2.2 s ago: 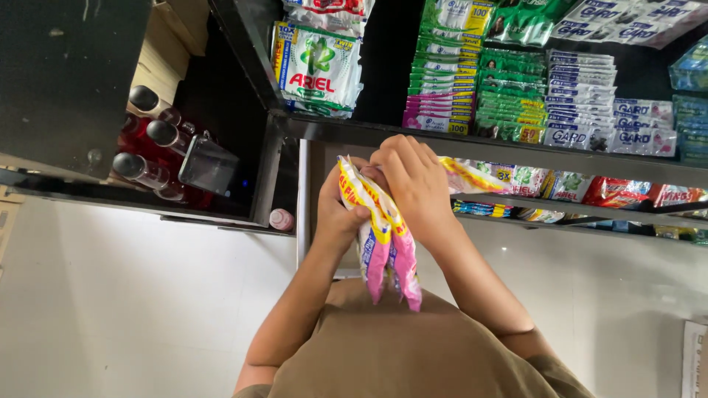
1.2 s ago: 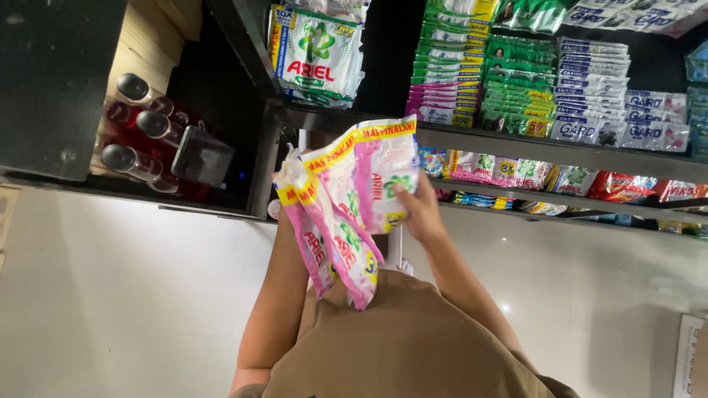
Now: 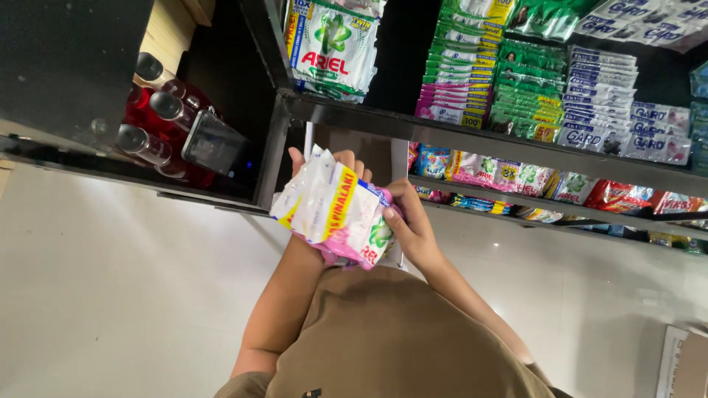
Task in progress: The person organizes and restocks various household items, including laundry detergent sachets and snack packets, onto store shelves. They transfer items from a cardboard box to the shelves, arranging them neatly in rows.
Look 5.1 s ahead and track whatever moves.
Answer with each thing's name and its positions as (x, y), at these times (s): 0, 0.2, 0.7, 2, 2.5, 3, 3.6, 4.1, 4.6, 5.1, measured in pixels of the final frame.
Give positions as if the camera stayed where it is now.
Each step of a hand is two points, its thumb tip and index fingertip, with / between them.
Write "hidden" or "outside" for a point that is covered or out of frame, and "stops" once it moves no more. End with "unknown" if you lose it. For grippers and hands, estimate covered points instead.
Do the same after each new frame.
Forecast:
pink Ariel sachet strip: (337, 212) (343, 215) (355, 199) (370, 179) (389, 190) (401, 216) (428, 221) (498, 198) (501, 179) (485, 181)
left hand: (291, 145)/(336, 183) (298, 146)/(351, 177) (285, 167)/(328, 152) (294, 167)/(328, 145) (337, 176)/(345, 161) (381, 203)/(356, 182) (405, 212)/(392, 188) (471, 187)/(451, 171) (481, 164)/(466, 144) (462, 178)/(462, 157)
right hand: (380, 215)/(377, 201) (381, 205)/(384, 189) (387, 215)/(391, 191) (392, 229)/(422, 187) (420, 212)/(426, 190) (436, 214)/(435, 209) (468, 231)/(457, 230) (533, 207)/(526, 202) (531, 173)/(530, 169) (506, 182)/(517, 189)

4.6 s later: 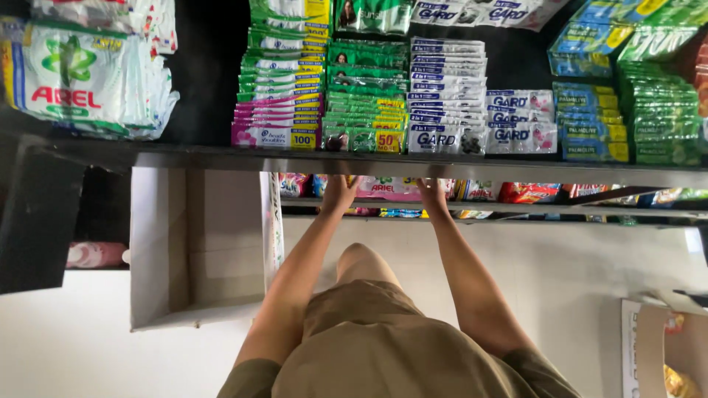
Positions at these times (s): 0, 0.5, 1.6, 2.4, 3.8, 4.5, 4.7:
pink Ariel sachet strip: (387, 188) (382, 190) (368, 187) (368, 187) hidden hidden hidden
white cardboard box: (205, 243) (205, 243) (205, 243) (228, 260) outside outside outside
left hand: (361, 175)/(341, 156) (353, 191)/(346, 169) (253, 250)/(251, 240) (190, 381)/(218, 368) outside outside outside
right hand: (417, 177)/(418, 172) (408, 187)/(424, 192) (304, 233)/(305, 231) (283, 321)/(289, 286) outside outside outside

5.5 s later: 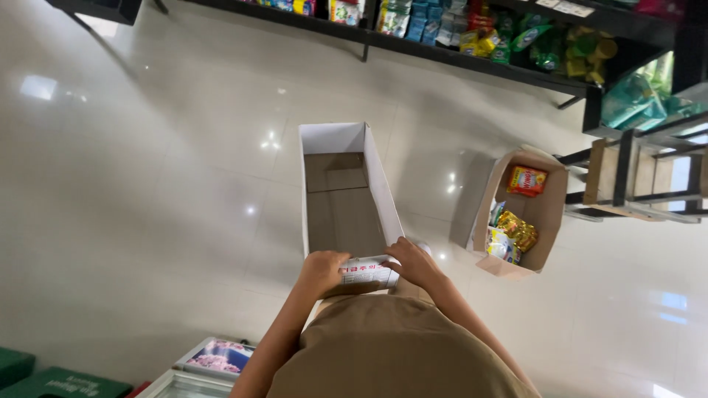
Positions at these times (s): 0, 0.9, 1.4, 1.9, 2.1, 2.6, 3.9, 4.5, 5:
white cardboard box: (345, 210) (704, 168) outside outside stops
left hand: (344, 270)/(347, 259) outside outside (697, 185)/(694, 178) (594, 223)/(591, 224) (520, 235)/(516, 235) (524, 217)/(520, 218) (540, 208)/(533, 208) (540, 207)/(529, 204)
right hand: (386, 264)/(384, 254) outside outside outside (677, 255)/(667, 250) (569, 226)/(566, 221) (503, 229)/(498, 212) (520, 193)/(528, 172) (513, 195)/(521, 177)

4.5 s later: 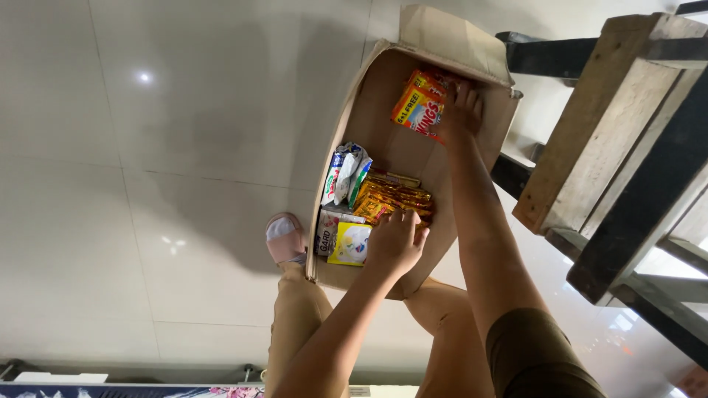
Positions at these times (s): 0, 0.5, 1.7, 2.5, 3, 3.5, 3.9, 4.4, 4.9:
orange Wings sachets: (429, 105) (419, 113) (409, 147) outside hidden hidden hidden hidden hidden
white, green and blue Ariel sachets: (346, 175) (346, 175) (357, 149) outside hidden hidden hidden hidden hidden
left hand: (426, 230)/(414, 222) (427, 224)/(410, 207) (357, 169)/(337, 150) outside unknown
right hand: (429, 133)/(454, 82) (413, 137)/(442, 88) (412, 167)/(436, 136) outside unknown

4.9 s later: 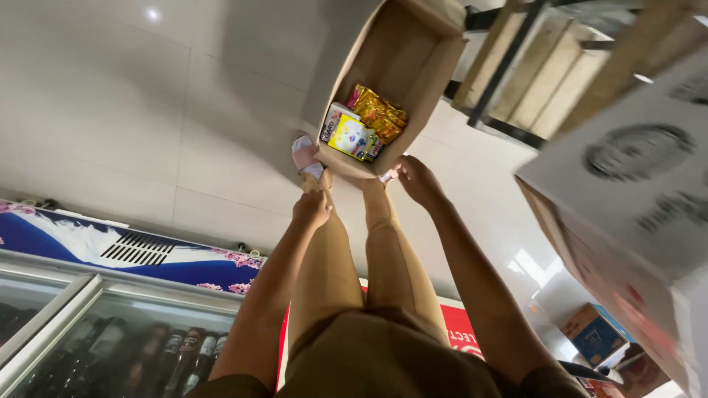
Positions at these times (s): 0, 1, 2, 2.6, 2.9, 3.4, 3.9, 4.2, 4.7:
white, green and red Ariel sachets: hidden (373, 140) (364, 143) (366, 144) (371, 143) (388, 131) (397, 245) (540, 350) outside
gold sachets: (378, 112) (378, 101) (391, 64) stops
left hand: (331, 203)/(320, 197) (346, 123)/(345, 115) (340, 132)/(342, 122) (338, 133)/(340, 121) (338, 135)/(341, 120) (350, 172)/(342, 140) (338, 194)/(374, 193) outside/(510, 271) outside/(687, 219)
right hand: (399, 171)/(396, 166) (379, 123)/(379, 131) (369, 144)/(368, 124) (365, 153)/(369, 125) (367, 156)/(376, 129) (386, 156)/(401, 131) (428, 300)/(456, 232) outside/(605, 343) outside

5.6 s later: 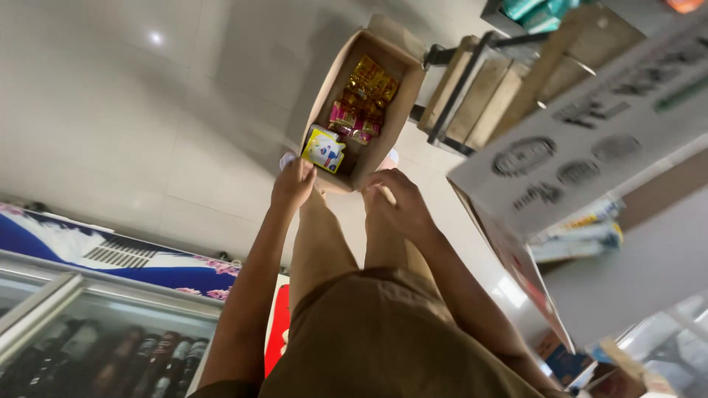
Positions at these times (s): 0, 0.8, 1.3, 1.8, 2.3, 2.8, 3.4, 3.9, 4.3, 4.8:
white cardboard box: (597, 199) (597, 199) (597, 199) (597, 199) (597, 199) (597, 199) (597, 199) (597, 199) (596, 226) (660, 274)
yellow and white packet: (324, 150) (330, 148) (365, 93) (365, 93) (365, 93) (365, 93) (365, 93) hidden hidden hidden
bunch of silver Gard and pink sachets: hidden hidden (324, 148) (330, 147) (331, 145) (307, 163) outside outside outside outside
left hand: (313, 166)/(308, 164) (320, 153)/(308, 135) (333, 141)/(333, 134) (327, 139)/(327, 132) (321, 158)/(324, 135) (304, 168)/(299, 173) (632, 334)/(623, 345) (529, 313)/(559, 296) (480, 240)/(454, 232) (513, 299)/(483, 296)
right hand: (374, 190)/(370, 180) (347, 162)/(350, 162) (359, 149)/(361, 148) (348, 143)/(343, 142) (353, 140)/(345, 143) (337, 152)/(324, 139) outside (664, 261)/(706, 248) (589, 307)/(649, 274) (643, 366)/outside

